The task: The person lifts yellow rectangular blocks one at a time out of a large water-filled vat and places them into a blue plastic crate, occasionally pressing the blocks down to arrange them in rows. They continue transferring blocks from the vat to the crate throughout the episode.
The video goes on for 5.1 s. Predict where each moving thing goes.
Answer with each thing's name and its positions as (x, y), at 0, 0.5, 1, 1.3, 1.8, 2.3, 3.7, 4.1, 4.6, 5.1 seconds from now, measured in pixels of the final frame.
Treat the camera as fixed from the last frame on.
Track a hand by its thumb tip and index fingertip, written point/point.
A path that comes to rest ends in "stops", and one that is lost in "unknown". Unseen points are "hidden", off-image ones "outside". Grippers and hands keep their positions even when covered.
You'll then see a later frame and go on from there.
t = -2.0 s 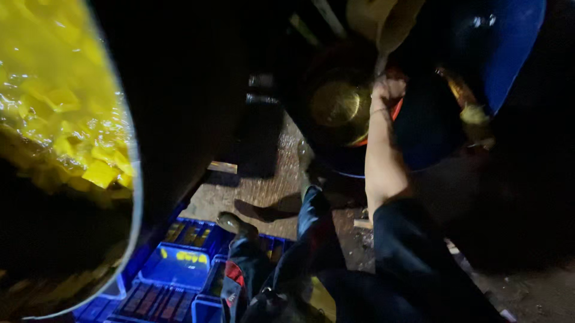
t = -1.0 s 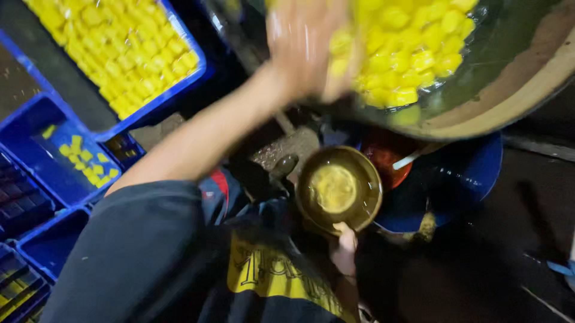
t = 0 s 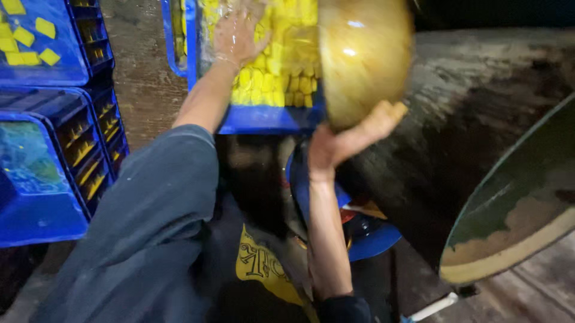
golden bowl: (364, 59) (336, 241) hidden hidden hidden hidden hidden (381, 238) (381, 238) hidden
handful of yellow blocks: hidden hidden hidden hidden hidden (457, 115) (444, 53) (323, 55) hidden hidden
handful of yellow blocks: hidden hidden hidden hidden hidden hidden (509, 150) (336, 104) (285, 96) hidden
left hand: (269, 40)/(257, 4) (264, 47)/(258, 10) (433, 164)/(433, 157) (349, 134)/(349, 133) (412, 127)/(425, 122) (461, 111)/(464, 110) (450, 14)/(469, 15) (307, 40)/(356, 60) (279, 72)/(269, 84) (462, 170)/(469, 166)
right hand: (343, 116)/(387, 104) (337, 252)/(328, 238) (466, 226)/(478, 222) (387, 138)/(405, 136) (465, 131)/(469, 135) (478, 144)/(484, 138) (492, 162)/(526, 128) (330, 116)/(332, 69) (269, 95)/(282, 81) (463, 176)/(469, 173)

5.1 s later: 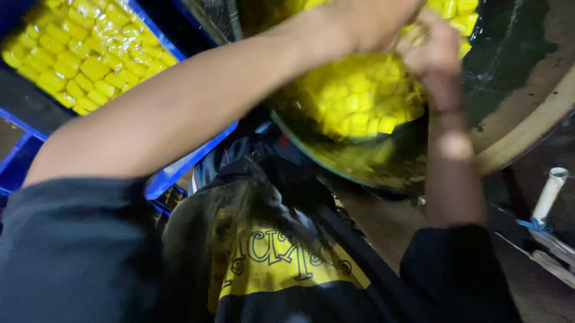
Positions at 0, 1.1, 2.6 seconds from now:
left hand: (392, 32)/(401, 18) outside unknown
right hand: (398, 37)/(406, 26) outside (280, 68)/(277, 28)

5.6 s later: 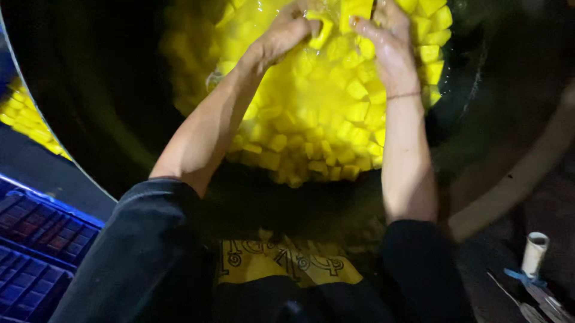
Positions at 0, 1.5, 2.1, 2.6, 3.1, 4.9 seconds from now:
handful of yellow blocks: (319, 29) (139, 78) (148, 127) hidden hidden hidden
handful of yellow blocks: hidden (106, 209) (150, 125) hidden hidden hidden
left hand: (317, 31)/(318, 18) (86, 68)/(99, 50) (118, 129)/(149, 104) (156, 115)/(176, 115) (333, 73)/(332, 65) outside
right hand: (354, 19)/(356, 4) (104, 224)/(84, 180) (145, 147)/(150, 119) (143, 158)/(142, 131) (330, 105)/(346, 95) unknown

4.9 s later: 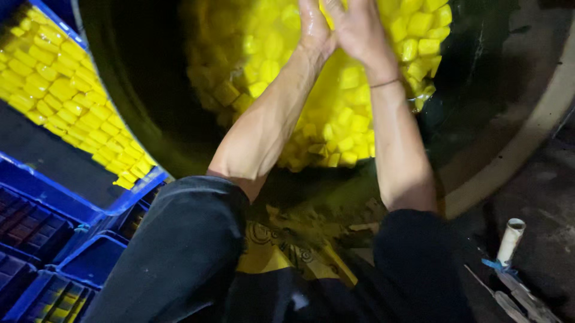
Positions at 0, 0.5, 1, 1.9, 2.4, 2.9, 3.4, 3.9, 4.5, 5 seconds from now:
handful of yellow blocks: (330, 11) (243, 31) (132, 56) hidden hidden hidden hidden hidden hidden hidden
handful of yellow blocks: hidden hidden hidden hidden hidden hidden hidden (302, 32) (342, 23) (250, 38)

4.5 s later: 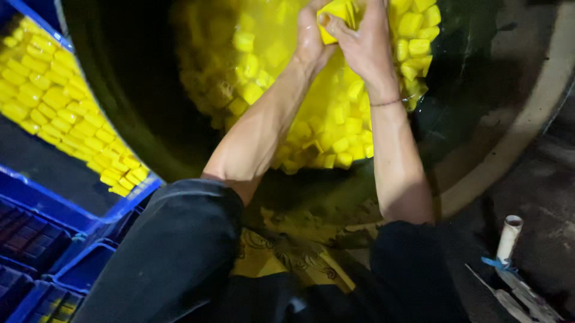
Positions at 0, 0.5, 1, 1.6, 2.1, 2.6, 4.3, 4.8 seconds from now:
handful of yellow blocks: (336, 20) (244, 37) (120, 59) (115, 112) hidden hidden hidden hidden
handful of yellow blocks: hidden hidden (118, 151) (109, 102) hidden hidden hidden hidden
handful of yellow blocks: hidden hidden hidden hidden hidden hidden (338, 15) (254, 27)
right hand: (330, 17)/outside outside (113, 162)/(90, 121) (103, 121)/(110, 94) (119, 119)/(123, 99) (315, 86)/(320, 73) (328, 19)/outside (251, 18)/(251, 11)

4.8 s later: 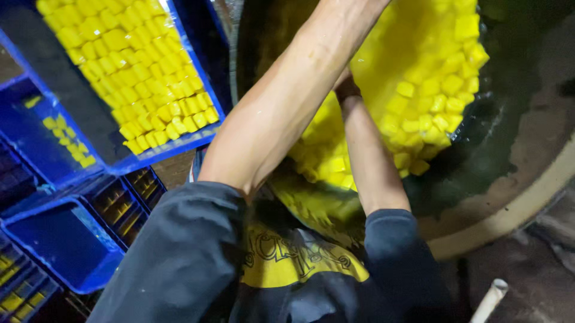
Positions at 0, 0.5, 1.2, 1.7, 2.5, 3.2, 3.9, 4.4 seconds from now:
handful of yellow blocks: (333, 43) (245, 21) hidden hidden hidden hidden hidden hidden
right hand: (322, 37)/(323, 32) (223, 98)/(230, 50) (123, 101)/(139, 72) (150, 105)/(150, 77) (346, 133)/(345, 131) (374, 33)/(376, 23) (395, 58)/(407, 50) (344, 94)/(345, 91)

